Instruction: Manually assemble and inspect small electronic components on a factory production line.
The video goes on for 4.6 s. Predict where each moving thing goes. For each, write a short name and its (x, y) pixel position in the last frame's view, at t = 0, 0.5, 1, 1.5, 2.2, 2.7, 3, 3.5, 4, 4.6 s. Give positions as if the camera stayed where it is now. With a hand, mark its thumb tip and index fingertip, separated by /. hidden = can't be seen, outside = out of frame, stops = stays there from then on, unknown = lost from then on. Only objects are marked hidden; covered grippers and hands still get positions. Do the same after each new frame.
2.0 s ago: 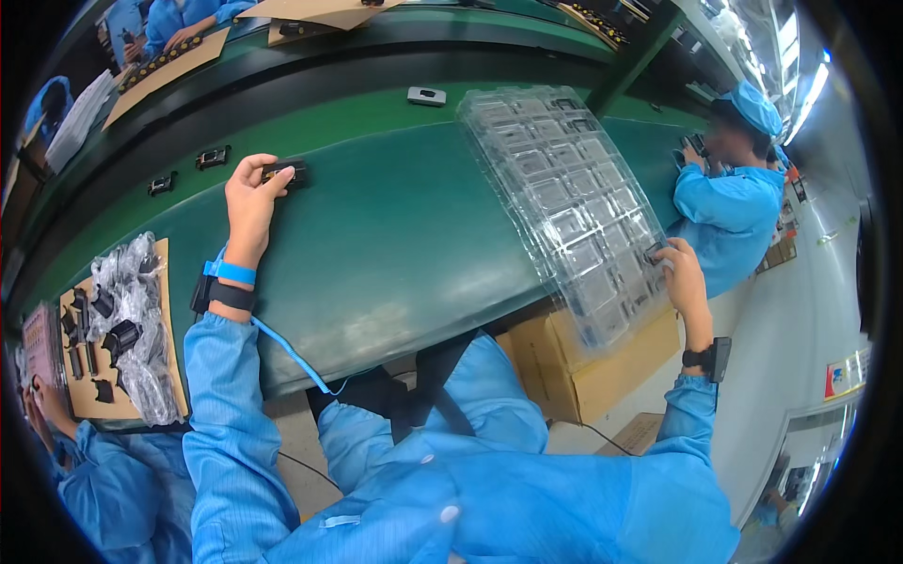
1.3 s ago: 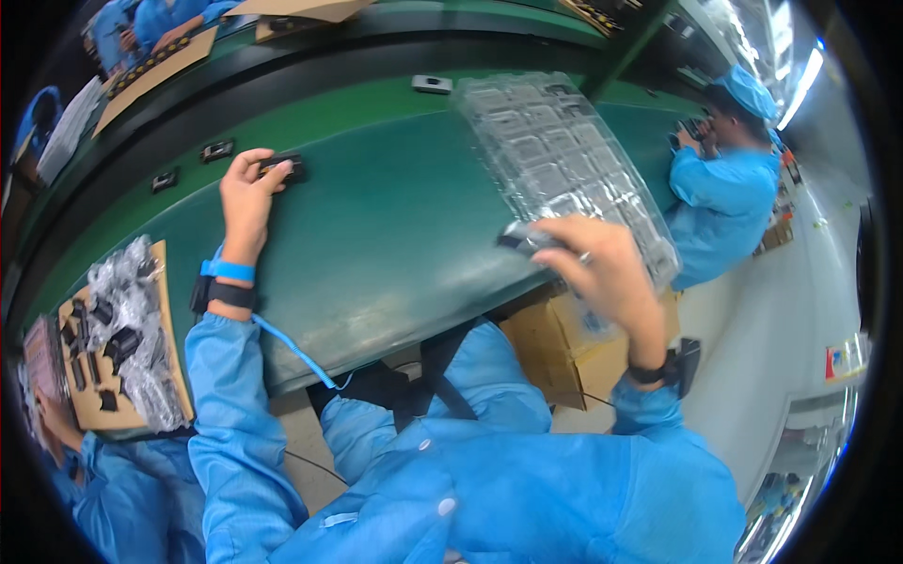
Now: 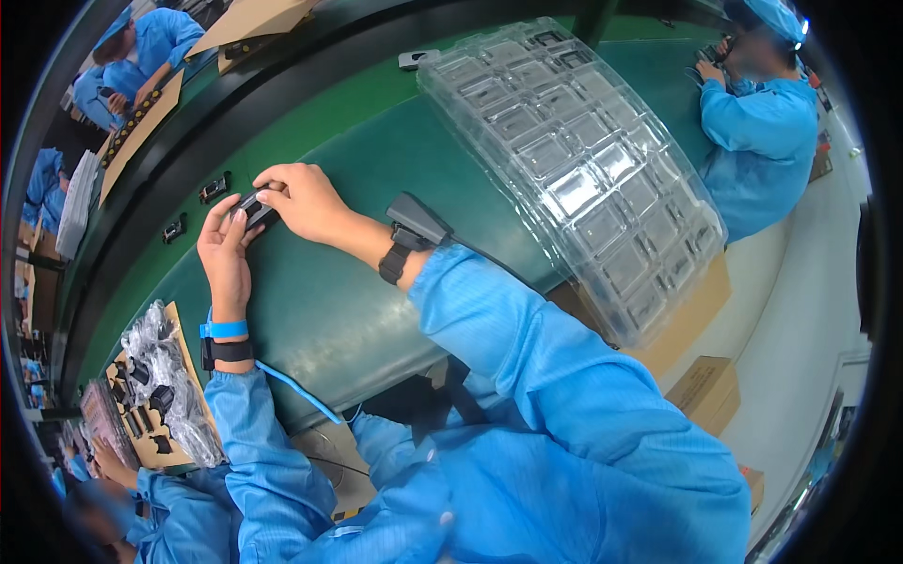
black electronic module: (257, 213) (257, 217) (256, 214) (255, 219) (254, 219) (249, 215) (317, 113) (350, 84) stops
gray cover with window: (253, 204) (255, 209) (253, 208) (252, 212) (251, 210) (246, 205) (315, 106) (350, 79) stops
black electronic module: (214, 188) (214, 188) (214, 188) (214, 188) (214, 188) (214, 188) (214, 188) (287, 141) (293, 193) (278, 203)
left hand: (239, 211)/(240, 196) (233, 214)/(236, 199) (236, 214)/(237, 200) (234, 213)/(240, 200) (241, 206)/(248, 194) (242, 205)/(246, 189) (255, 198)/(252, 183) (255, 203)/(251, 192) stops
right hand: (262, 198)/(260, 185) (261, 223)/(253, 194) (264, 212)/(254, 188) (261, 201)/(255, 190) (271, 193)/(264, 185) (272, 194)/(267, 180) (341, 92)/(334, 82) (270, 153)/(265, 130) (273, 211)/(258, 187) (272, 198)/(265, 188)

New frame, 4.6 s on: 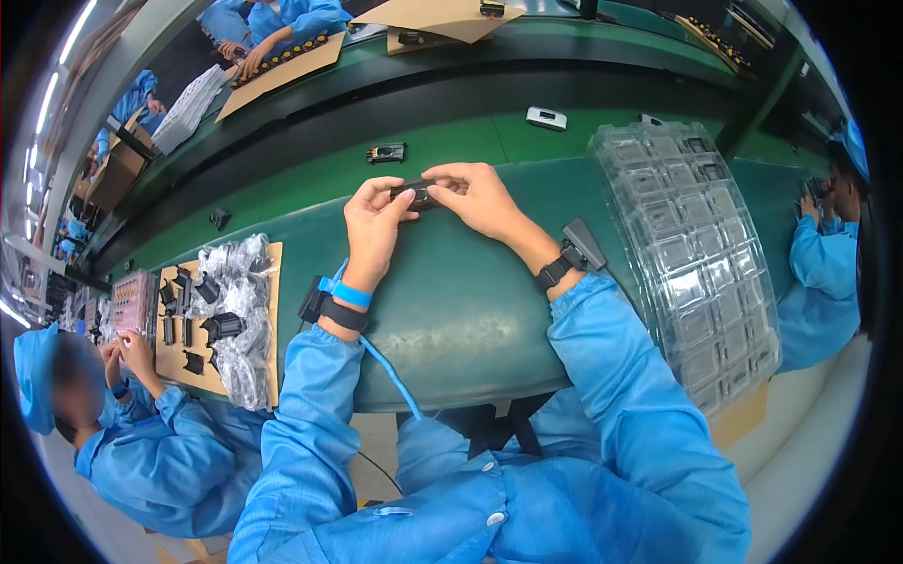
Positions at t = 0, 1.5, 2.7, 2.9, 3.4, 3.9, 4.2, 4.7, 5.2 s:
black electronic module: (413, 195) (396, 207) (404, 202) (407, 199) (420, 200) (415, 201) (408, 201) (384, 196) (391, 186)
gray cover with window: (694, 145) (689, 141) (427, 191) (410, 189) (422, 189) (417, 193) (410, 192) (423, 170) (431, 160)
left hand: (411, 192)/(404, 181) (423, 195)/(416, 182) (406, 189)/(406, 181) (385, 177)/(403, 178) (400, 183)/(411, 175) (401, 185)/(407, 176) (389, 181)/(398, 174) (396, 187)/(382, 174) (401, 194)/(383, 178)
right hand: (433, 191)/(426, 179) (682, 145)/(695, 145) (431, 179)/(434, 183) (423, 189)/(415, 181) (427, 195)/(422, 175) (432, 204)/(424, 176) (430, 203)/(423, 174) (433, 188)/(438, 159) (431, 190)/(440, 157)

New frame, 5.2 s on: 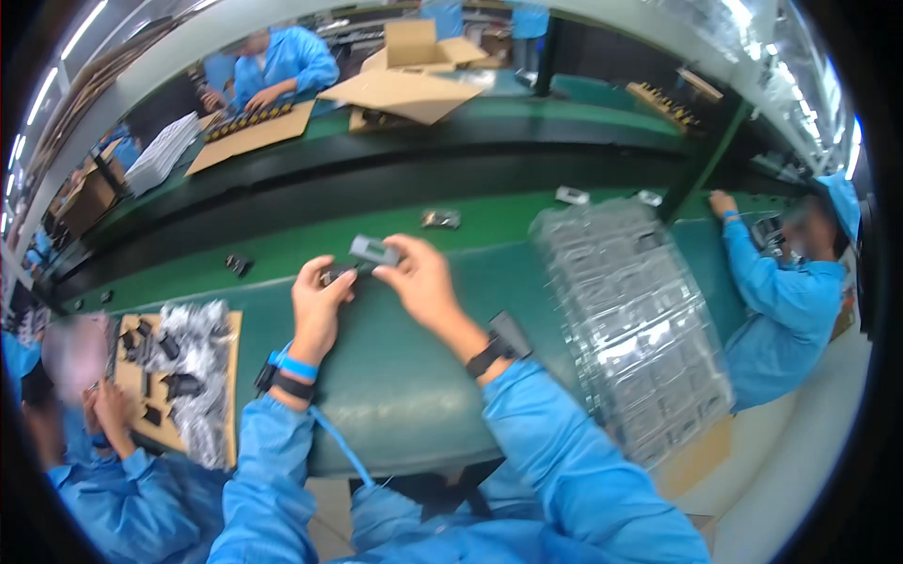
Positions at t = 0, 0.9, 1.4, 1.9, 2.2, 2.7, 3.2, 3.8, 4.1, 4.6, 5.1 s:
black electronic module: (339, 275) (344, 276) (344, 284) (358, 283) (357, 282) (455, 224) stops
gray cover with window: (375, 251) (378, 248) (355, 269) (359, 277) (356, 276) (454, 220) stops
black electronic module: (440, 219) (440, 219) (440, 219) (440, 219) (440, 219) (440, 219) (389, 249) (350, 286) (352, 286) (358, 284) (371, 292)
left hand: (351, 274)/(335, 257) (349, 269)/(340, 252) (326, 256)/(346, 254) (348, 264)/(354, 252) (348, 268)/(348, 249) (351, 273)/(350, 259) (359, 268)/(356, 253) (358, 269)/(356, 255) (363, 274)/(360, 257) (359, 278)/(355, 259) (355, 275)/(351, 258)
right hand: (378, 271)/(388, 240) (381, 268)/(390, 238) (374, 281)/(374, 251) (377, 285)/(372, 256) (376, 278)/(370, 254) (438, 203)/(442, 173) (408, 247)/(414, 209) (380, 276)/(375, 257) (382, 275)/(376, 259) (366, 277)/(365, 264) (409, 340)/(411, 302)

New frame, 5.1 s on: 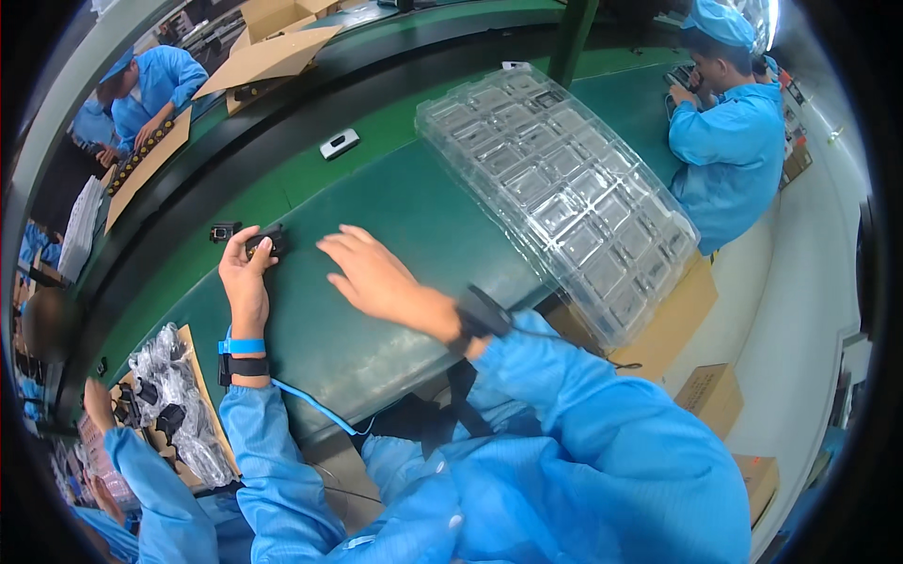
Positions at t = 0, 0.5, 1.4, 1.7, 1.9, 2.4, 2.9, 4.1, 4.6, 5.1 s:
black electronic module: (267, 244) (268, 246) (261, 253) (261, 252) (263, 245) (272, 240) (275, 240) (345, 140) (360, 134) (360, 134)
gray cover with window: (545, 100) (545, 100) (547, 92) (387, 85) (297, 208) (281, 223) (285, 226) (345, 136) (359, 130) (359, 130)
left hand: (266, 242)/(259, 229) (268, 242)/(263, 231) (283, 231)/(277, 222) (277, 229)/(272, 220) (253, 224)/(269, 219) (270, 226)/(274, 215) (270, 227)/(270, 213) (278, 229)/(275, 211) (264, 236)/(267, 226) (262, 234)/(265, 226)
right hand: (334, 280)/(321, 243) (578, 191)/(576, 178) (535, 88)/(551, 89) (389, 108)/(398, 93) (303, 223)/(307, 208) (291, 228)/(277, 216) (301, 236)/(279, 216) (353, 135)/(348, 125) (463, 132)/(466, 112) (611, 241)/(611, 225)

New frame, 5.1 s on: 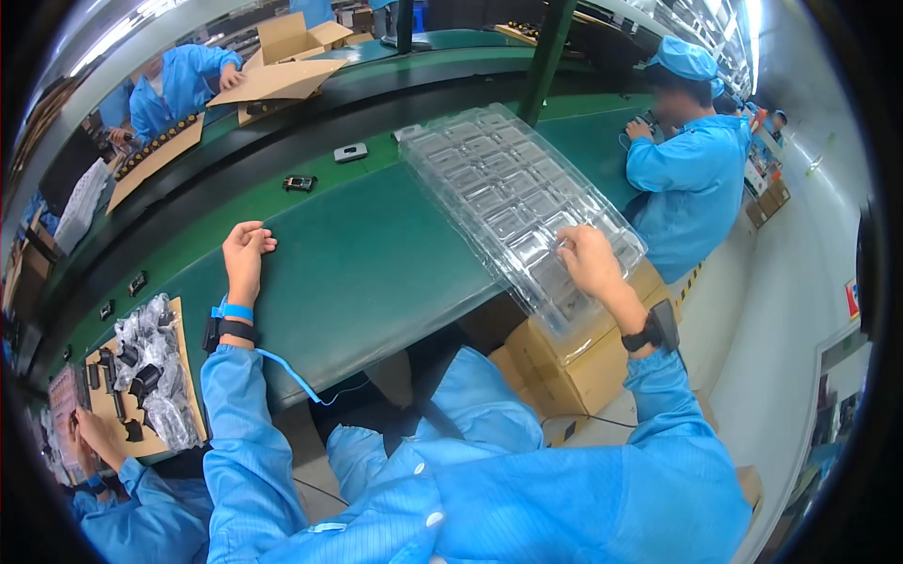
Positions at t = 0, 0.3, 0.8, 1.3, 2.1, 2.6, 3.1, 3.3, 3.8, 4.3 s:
clear plastic compartment tray: (525, 209) (540, 201) (683, 141) (794, 61) hidden outside hidden hidden hidden hidden
black electronic module: (299, 183) (299, 183) (299, 183) (299, 183) (299, 183) (299, 183) (299, 183) (299, 183) (299, 183) (343, 155)
left hand: (261, 228)/(264, 221) (258, 227)/(261, 222) (260, 229)/(263, 224) (265, 228)/(269, 224) (277, 232)/(281, 228) (283, 233)/(288, 231) (275, 234)/(278, 230) stops
right hand: (563, 252)/(563, 239) (582, 219)/(579, 207) (729, 235)/(722, 222) (852, 216)/(851, 192) outside outside outside outside (273, 59)/(276, 50) (350, 167)/(353, 145)

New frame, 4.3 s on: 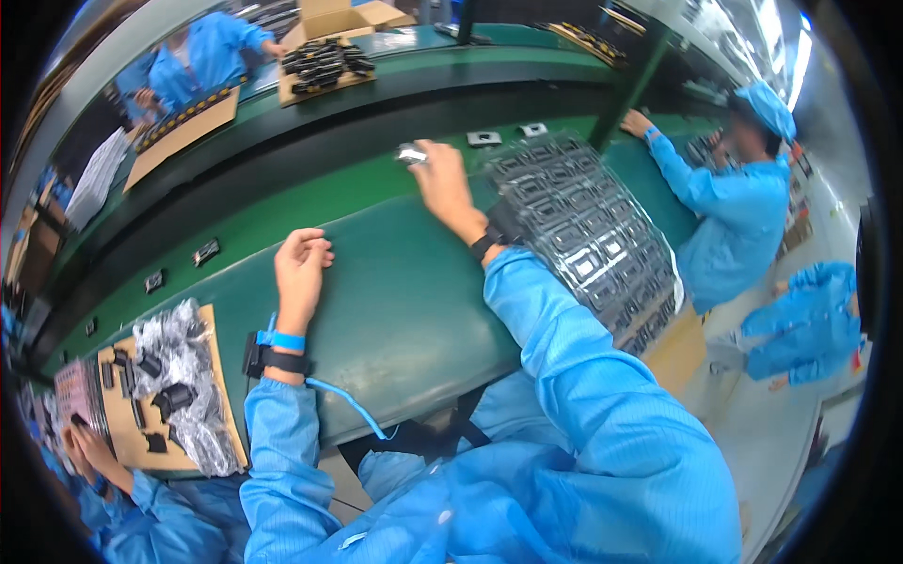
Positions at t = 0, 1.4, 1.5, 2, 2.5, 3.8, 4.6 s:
black electronic module: (412, 154) (353, 244) (352, 244) (347, 247) (350, 243) (361, 248) (377, 196)
gray cover with window: hidden (525, 191) (525, 191) (525, 191) (523, 167) (351, 240) (370, 190)
left hand: (326, 237)/(329, 229) (347, 244)/(339, 230) (346, 245)/(338, 233) (357, 245)/(347, 228) (356, 240)/(348, 227) (341, 235)/(350, 224) (341, 231)/(336, 212)
right hand: (420, 169)/(426, 145) (367, 235)/(360, 220) (365, 237)/(359, 224) (388, 229)/(381, 217) (534, 174)/(522, 163) (363, 235)/(354, 225) (384, 187)/(378, 175)

